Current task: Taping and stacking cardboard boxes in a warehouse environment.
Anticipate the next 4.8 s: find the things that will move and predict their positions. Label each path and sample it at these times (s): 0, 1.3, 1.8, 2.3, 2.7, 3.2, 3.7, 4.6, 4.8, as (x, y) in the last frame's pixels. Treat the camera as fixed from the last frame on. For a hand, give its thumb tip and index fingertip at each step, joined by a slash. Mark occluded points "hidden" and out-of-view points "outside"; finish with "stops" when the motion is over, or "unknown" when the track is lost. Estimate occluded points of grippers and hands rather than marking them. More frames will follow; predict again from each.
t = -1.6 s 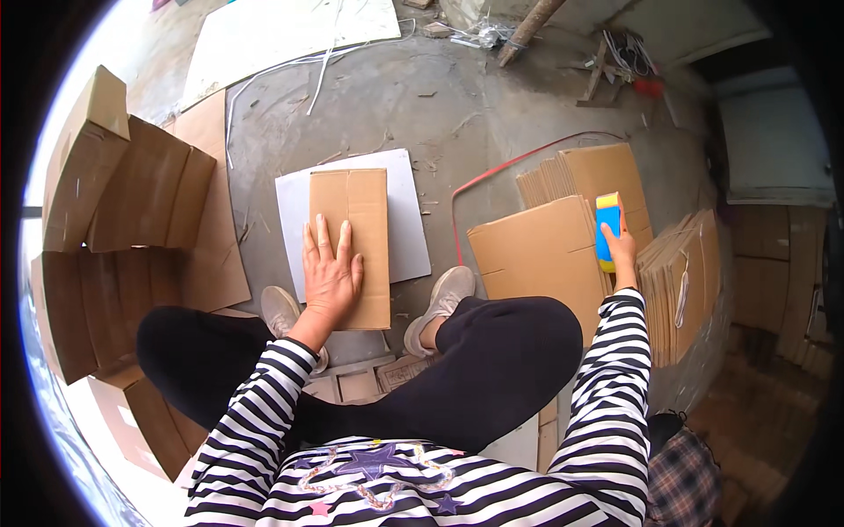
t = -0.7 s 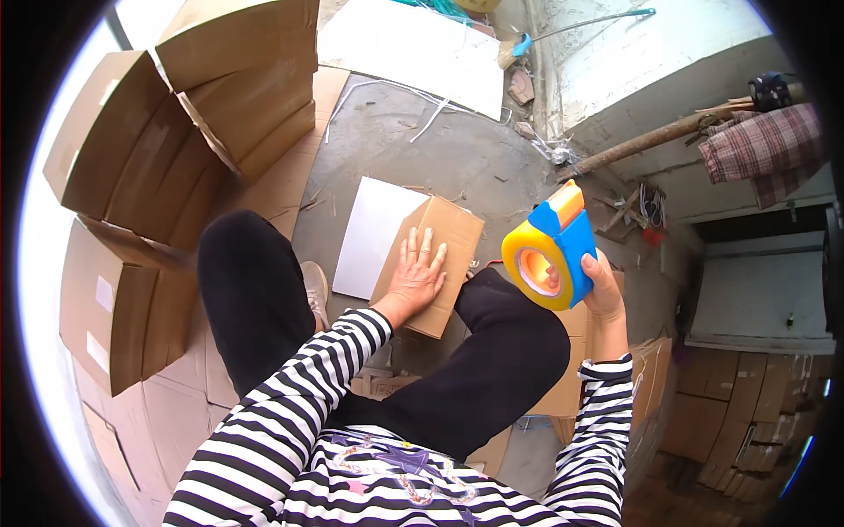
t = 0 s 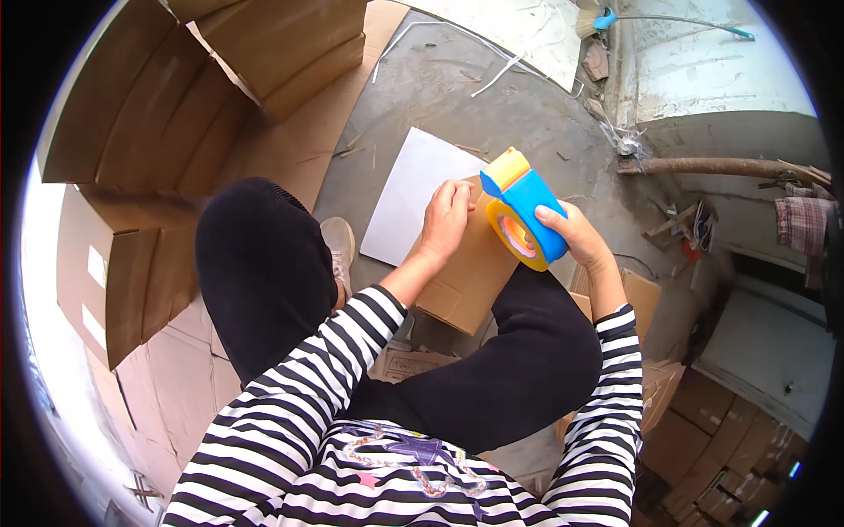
brown cardboard box: (464, 260) (464, 260) (464, 260) (464, 250) (459, 247) (450, 249) (464, 251) (485, 247) (489, 249)
blue and orange tape dispenser: (522, 211) (523, 222) (532, 232) (536, 232) (538, 235) (530, 227) (529, 225) (569, 270) (562, 272)
left hand: (468, 193)/(472, 195) (486, 181)/(483, 195) (467, 179)/(468, 189) (483, 191)/(476, 197) (475, 202)/(478, 184) (489, 233)/(468, 194) (481, 235)/(469, 198) (485, 254)/(489, 234) (484, 253)/(489, 231)
right hand: (540, 211)/(530, 215) (534, 212)/(533, 228) (545, 224)/(547, 238) (547, 226)/(548, 242) (547, 226)/(549, 241) (535, 212)/(538, 230) (526, 208)/(532, 226) (567, 265)/(567, 270) (563, 270)/(562, 277)

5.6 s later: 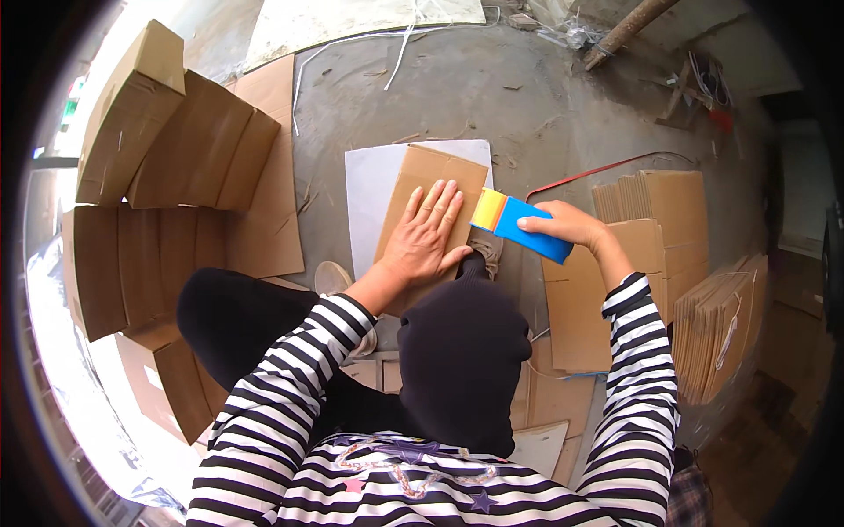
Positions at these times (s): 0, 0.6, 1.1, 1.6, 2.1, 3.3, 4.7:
brown cardboard box: (429, 221) (428, 224) (427, 226) (426, 227) (419, 233) (350, 313) (430, 232)
blue and orange tape dispenser: (524, 225) (553, 246) (519, 227) (523, 211) (516, 165) (558, 274) (484, 289)
right hand: (521, 225)/(530, 225) (556, 249)/(564, 250) (503, 222)/(525, 226) (510, 202)/(532, 200) (493, 166)/(512, 181) (583, 339)/(594, 268) (475, 288)/(506, 285)

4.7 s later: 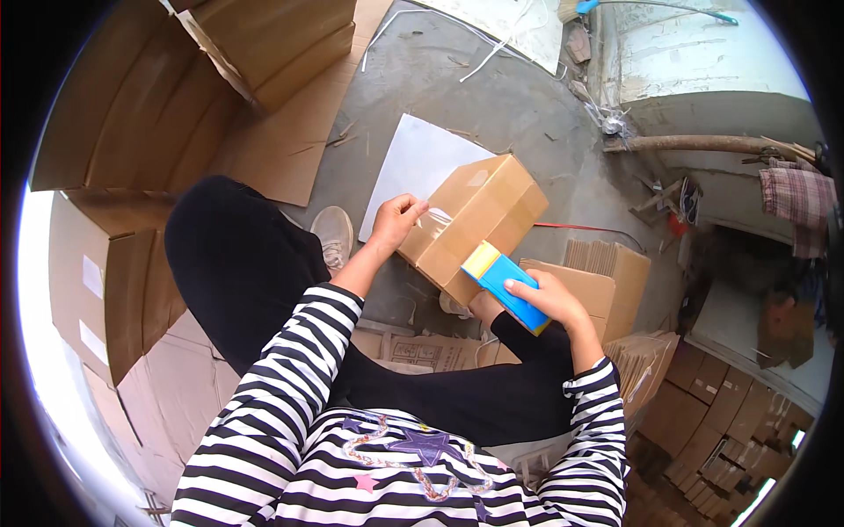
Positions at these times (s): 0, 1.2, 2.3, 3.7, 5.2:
brown cardboard box: (472, 224) (476, 220) (481, 224) (474, 226) (491, 189)
blue and orange tape dispenser: (508, 287) (505, 280) (506, 296) (464, 282) (601, 252)
left hand: (428, 206)/(422, 216) (456, 240)/(453, 211) (473, 243)/(450, 196) (466, 231)/(440, 188) (441, 152)/(419, 110)
right hand: (511, 284)/(518, 290) (504, 271)/(510, 277) (509, 293)/(510, 295) (462, 263)/(474, 268) (627, 256)/(604, 250)

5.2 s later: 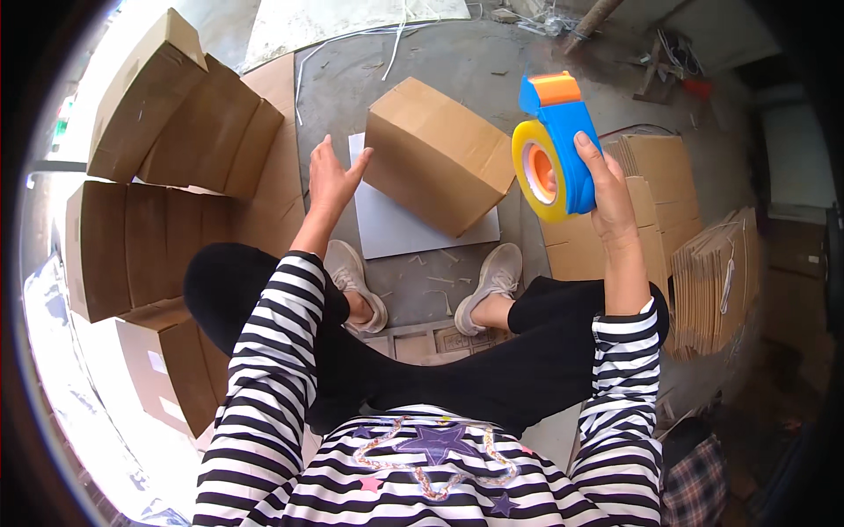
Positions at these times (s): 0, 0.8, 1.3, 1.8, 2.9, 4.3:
brown cardboard box: (439, 155) (464, 133) (465, 143) (451, 140) (433, 168) (433, 168)
blue and orange tape dispenser: (555, 148) (602, 122) (553, 140) (549, 155) (514, 236) (467, 160)
left hand: (369, 153)/(333, 134) (441, 66)/(414, 64) (452, 63)/(442, 81) (378, 150)/(374, 151) (447, 172)/(464, 171) (325, 172)/(330, 177)
right hand: (583, 132)/(563, 143) (634, 113)/(613, 122) (565, 128)/(550, 139) (560, 146)/(548, 157) (524, 262)/(535, 236) (456, 154)/(488, 152)

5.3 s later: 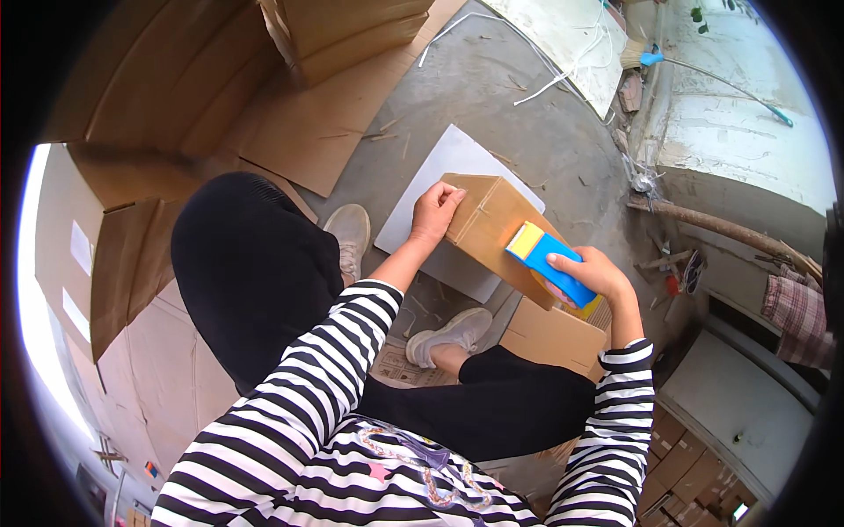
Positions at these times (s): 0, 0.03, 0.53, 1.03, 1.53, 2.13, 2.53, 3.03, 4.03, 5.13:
brown cardboard box: (498, 235) (498, 235) (494, 234) (502, 233) (501, 237) (513, 243) (515, 243) (496, 240) (517, 263) (522, 269)
blue and orange tape dispenser: (554, 266) (554, 265) (553, 265) (550, 266) (550, 264) (585, 297) (576, 293) (562, 300) (564, 336) (555, 339)
left hand: (463, 192)/(458, 198) (462, 193)/(457, 198) (494, 207)/(474, 184) (490, 195)/(458, 189) (502, 202)/(473, 167) (491, 198)/(462, 162) (519, 218)/(517, 178) (536, 242)/(528, 226) (516, 265)/(534, 220) (509, 256)/(522, 215)
right hand: (552, 260)/(564, 269) (551, 260)/(564, 269) (549, 257)/(561, 267) (546, 253)/(556, 263) (541, 249)/(551, 255) (581, 292)/(582, 293) (566, 285)/(572, 292) (555, 291)/(559, 298) (564, 335)/(561, 334) (561, 340)/(546, 342)

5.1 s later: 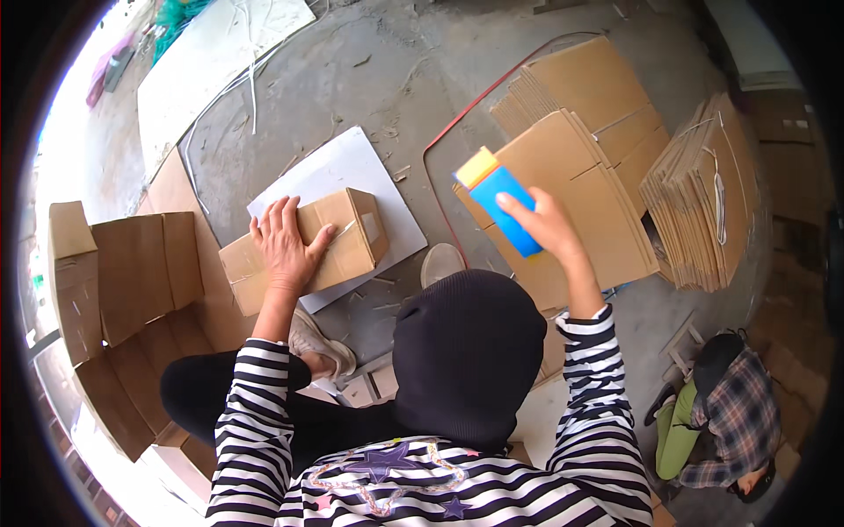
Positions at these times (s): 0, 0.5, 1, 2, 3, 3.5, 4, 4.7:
brown cardboard box: (306, 248) (305, 248) (315, 241) (360, 254) (165, 493) (184, 456) (177, 510) (177, 510)
blue and orange tape dispenser: (501, 202) (608, 147) (622, 151) stops
flattened cardboard box: (564, 211) (564, 211) (564, 211) (564, 211) (564, 211) (564, 211) (570, 215) (557, 227)
left hand: (333, 227)/(296, 199) (315, 211)/(297, 191) (262, 241)/(229, 237) (272, 259)/(287, 249) outside (201, 515)/(199, 491) (146, 509)/(137, 518) (186, 383)/(166, 367)
right hand: (503, 196)/(517, 206) (593, 118)/(617, 115) (294, 225)/(286, 190) (406, 172)/(402, 169) unknown

